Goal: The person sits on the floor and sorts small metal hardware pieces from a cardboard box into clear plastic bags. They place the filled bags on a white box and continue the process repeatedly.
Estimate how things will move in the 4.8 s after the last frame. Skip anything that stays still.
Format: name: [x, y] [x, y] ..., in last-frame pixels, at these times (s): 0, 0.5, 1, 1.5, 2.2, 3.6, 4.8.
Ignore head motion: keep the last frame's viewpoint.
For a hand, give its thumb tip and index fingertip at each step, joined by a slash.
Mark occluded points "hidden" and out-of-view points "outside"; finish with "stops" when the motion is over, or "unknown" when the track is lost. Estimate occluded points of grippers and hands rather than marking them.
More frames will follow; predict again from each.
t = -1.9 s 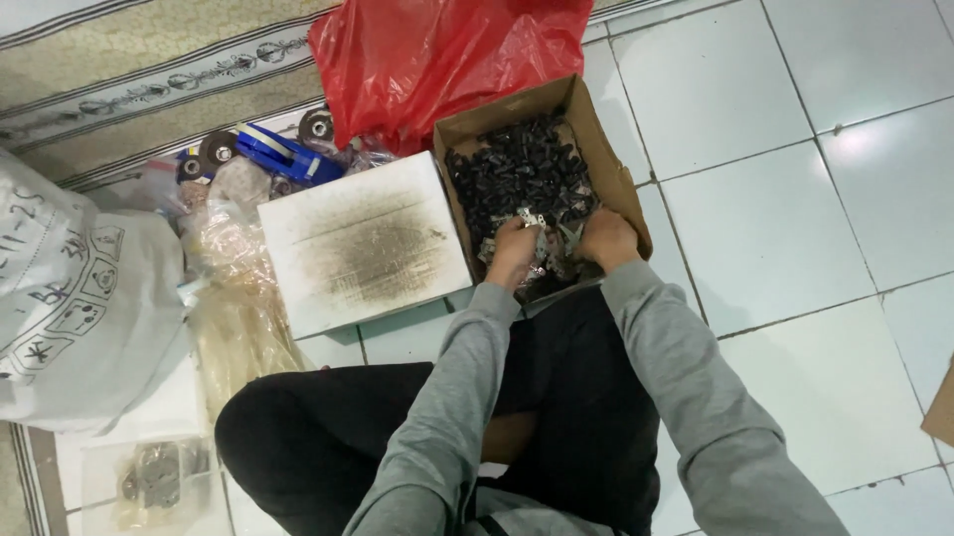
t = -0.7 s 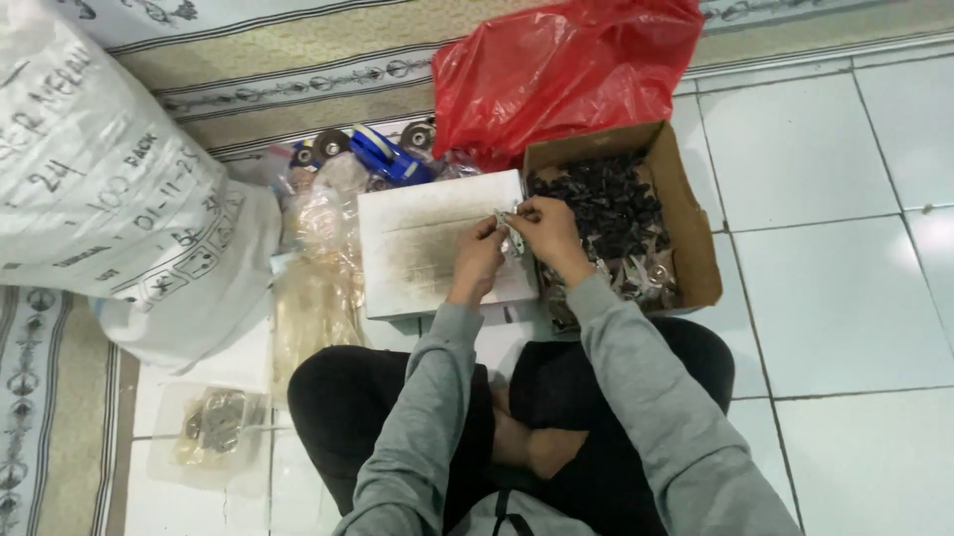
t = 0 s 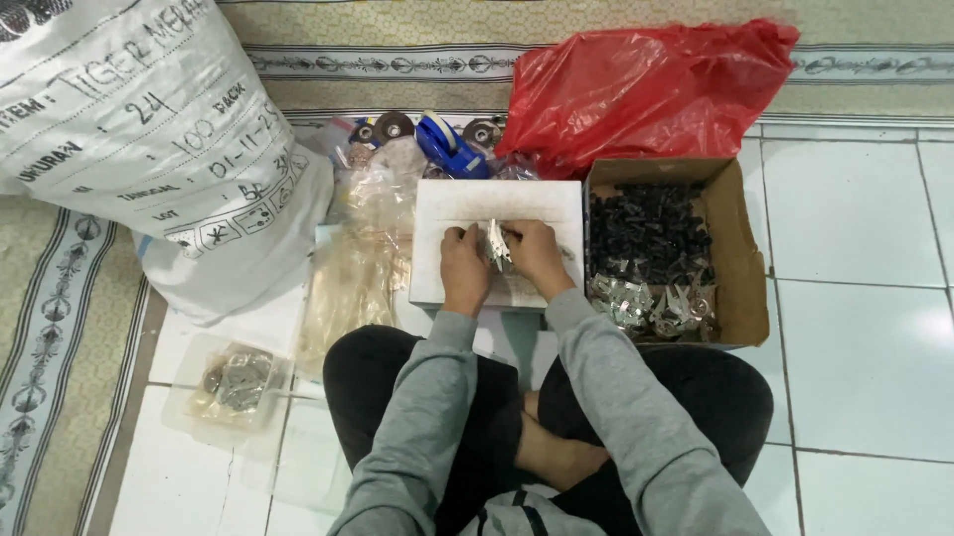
left hand: [477, 248]/[475, 227] [542, 256]/[546, 241] [658, 297]/[656, 303] [652, 298]/[650, 305] [688, 289]/[675, 285] [656, 287]/[653, 279] [655, 281]/[654, 274]
right hand: [507, 236]/[502, 225] [659, 249]/[666, 239] [686, 305]/[689, 298] [684, 309]/[678, 298] [685, 294]/[685, 291] [688, 316]/[688, 310] [706, 299]/[703, 293]

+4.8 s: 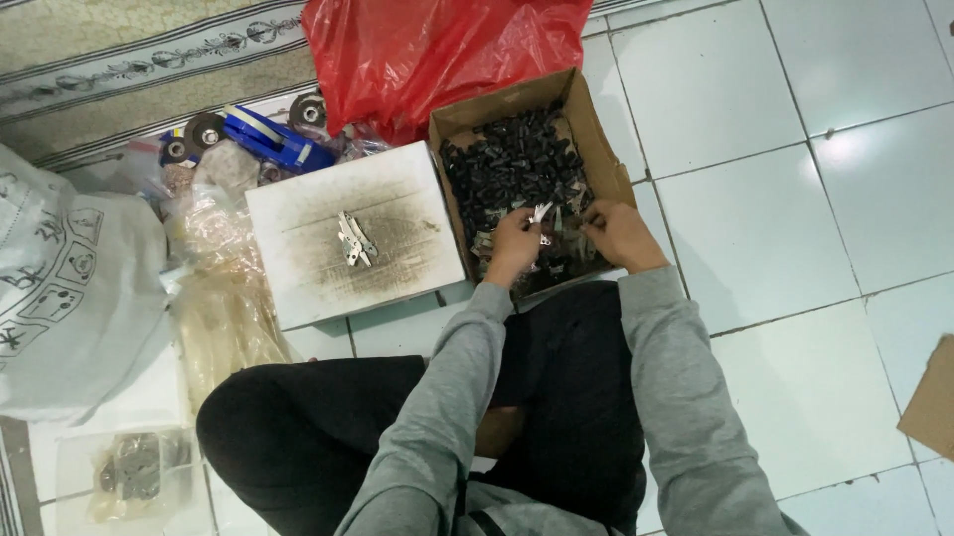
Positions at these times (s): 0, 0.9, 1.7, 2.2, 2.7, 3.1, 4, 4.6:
bunch of silver metal pieces: [540, 222] [564, 235] [374, 223] [366, 236] stops
left hand: [536, 222]/[536, 213] [562, 235]/[553, 224] [360, 232]/[352, 223] [328, 250]/[312, 228] [292, 264]/[270, 252] [214, 245]/[198, 245] [214, 316]/[222, 324] [98, 398]/[111, 376]
right hand: [586, 227]/[585, 220] [568, 233]/[575, 219] [381, 215]/[375, 202] [380, 222]/[373, 200] [391, 249]/[398, 207] [380, 269]/[391, 229] [386, 269]/[397, 234] [407, 291]/[408, 255]

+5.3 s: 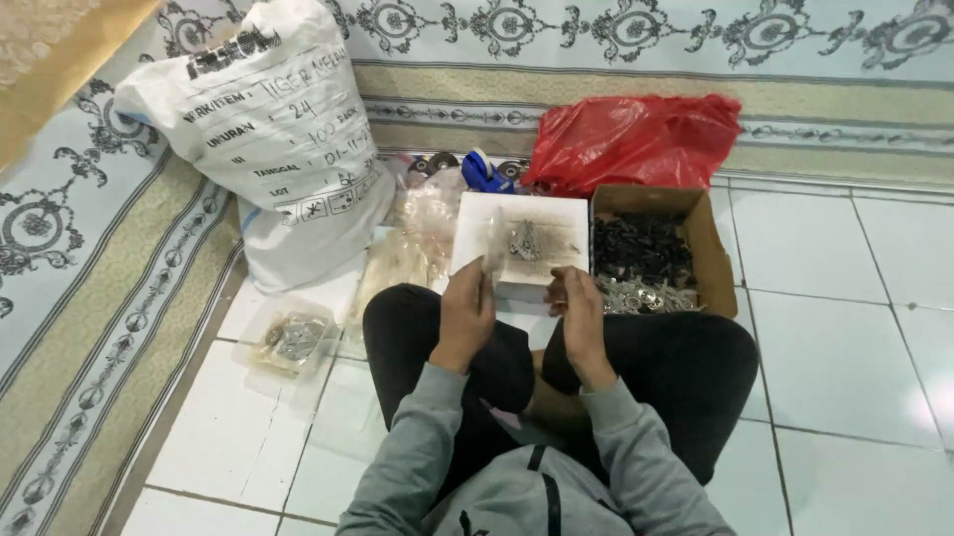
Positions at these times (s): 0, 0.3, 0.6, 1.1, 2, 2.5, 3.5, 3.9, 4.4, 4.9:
small clear plastic bag: [495, 247] [529, 305] [529, 302] [536, 304] [537, 293] [541, 302] [541, 297] [534, 313] [547, 311] [537, 300]
left hand: [488, 277]/[492, 262] [533, 323]/[542, 310] [534, 326]/[535, 325] [518, 323]/[520, 316] [530, 312]/[525, 309] [528, 336]/[528, 321] [520, 324]/[520, 307] [534, 318]/[533, 314] [544, 321]/[536, 315] [519, 319]/[521, 300]
right hand: [574, 269]/[553, 271] [557, 288]/[559, 288] [538, 316]/[548, 318] [556, 328]/[549, 317] [549, 322]/[558, 299] [562, 329]/[557, 318] [566, 325]/[564, 304] [557, 331]/[549, 318] [561, 320]/[554, 314] [551, 326]/[558, 308]

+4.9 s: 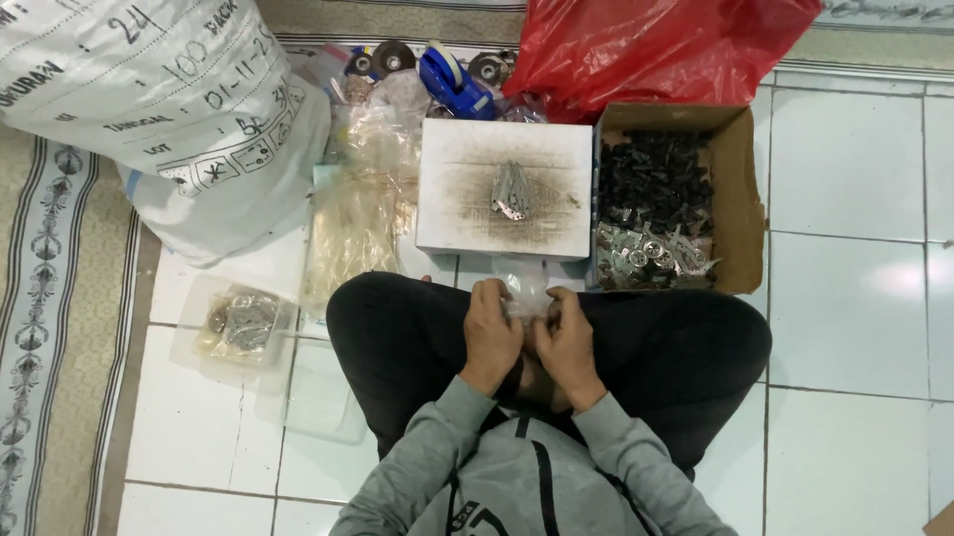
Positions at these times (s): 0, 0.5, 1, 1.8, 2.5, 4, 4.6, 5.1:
bunch of silver metal pieces: [510, 192] [510, 192] [497, 182] [491, 194] [491, 194] [498, 192] [490, 194] [495, 200]
small clear plastic bag: [526, 289] [511, 247] [480, 185] [494, 186] [491, 187] [482, 179] [487, 183] [499, 191]
left hand: [505, 317]/[507, 298] [496, 239]/[496, 239] [456, 182]/[453, 175] [458, 176]/[455, 175] [476, 188]/[476, 186] [450, 179]/[451, 180] [453, 179]/[454, 181] [465, 182]/[464, 183]
right hand: [543, 318]/[551, 295] [531, 258]/[533, 236] [490, 200]/[523, 180] [532, 188]/[537, 180] [497, 169]/[499, 158] [498, 214]/[533, 191] [529, 197]/[531, 197] [530, 191]/[531, 200]

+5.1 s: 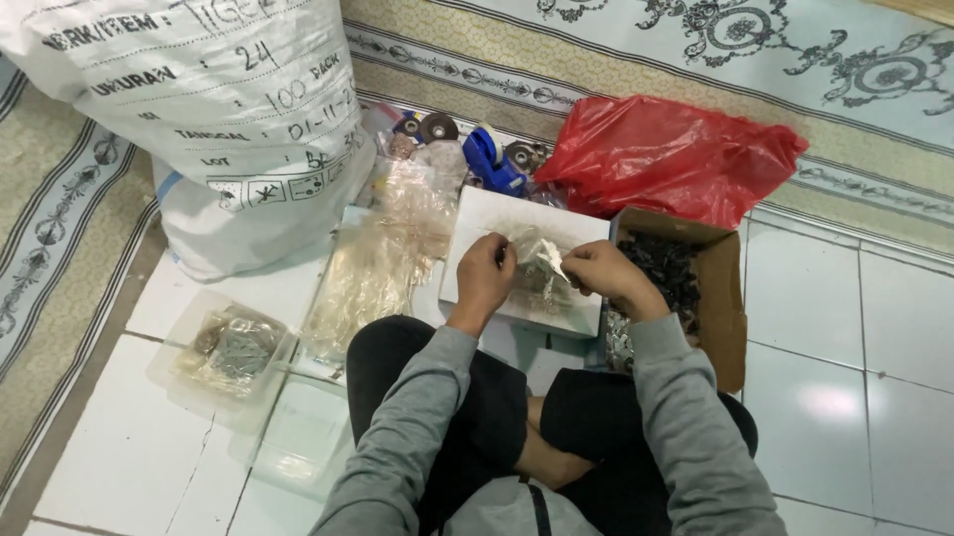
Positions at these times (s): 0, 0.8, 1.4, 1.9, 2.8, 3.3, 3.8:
bunch of silver metal pieces: [535, 270] [527, 267] [521, 262] [517, 263] [526, 267] stops
small clear plastic bag: [538, 262] [530, 258] [520, 252] [517, 250] [523, 252] stops
right hand: [565, 267]/[563, 276] [543, 260]/[559, 260] [532, 259]/[536, 250] [537, 256]/[539, 254] [529, 242]/[527, 236] [543, 276]/[568, 273] [545, 276]/[543, 267]

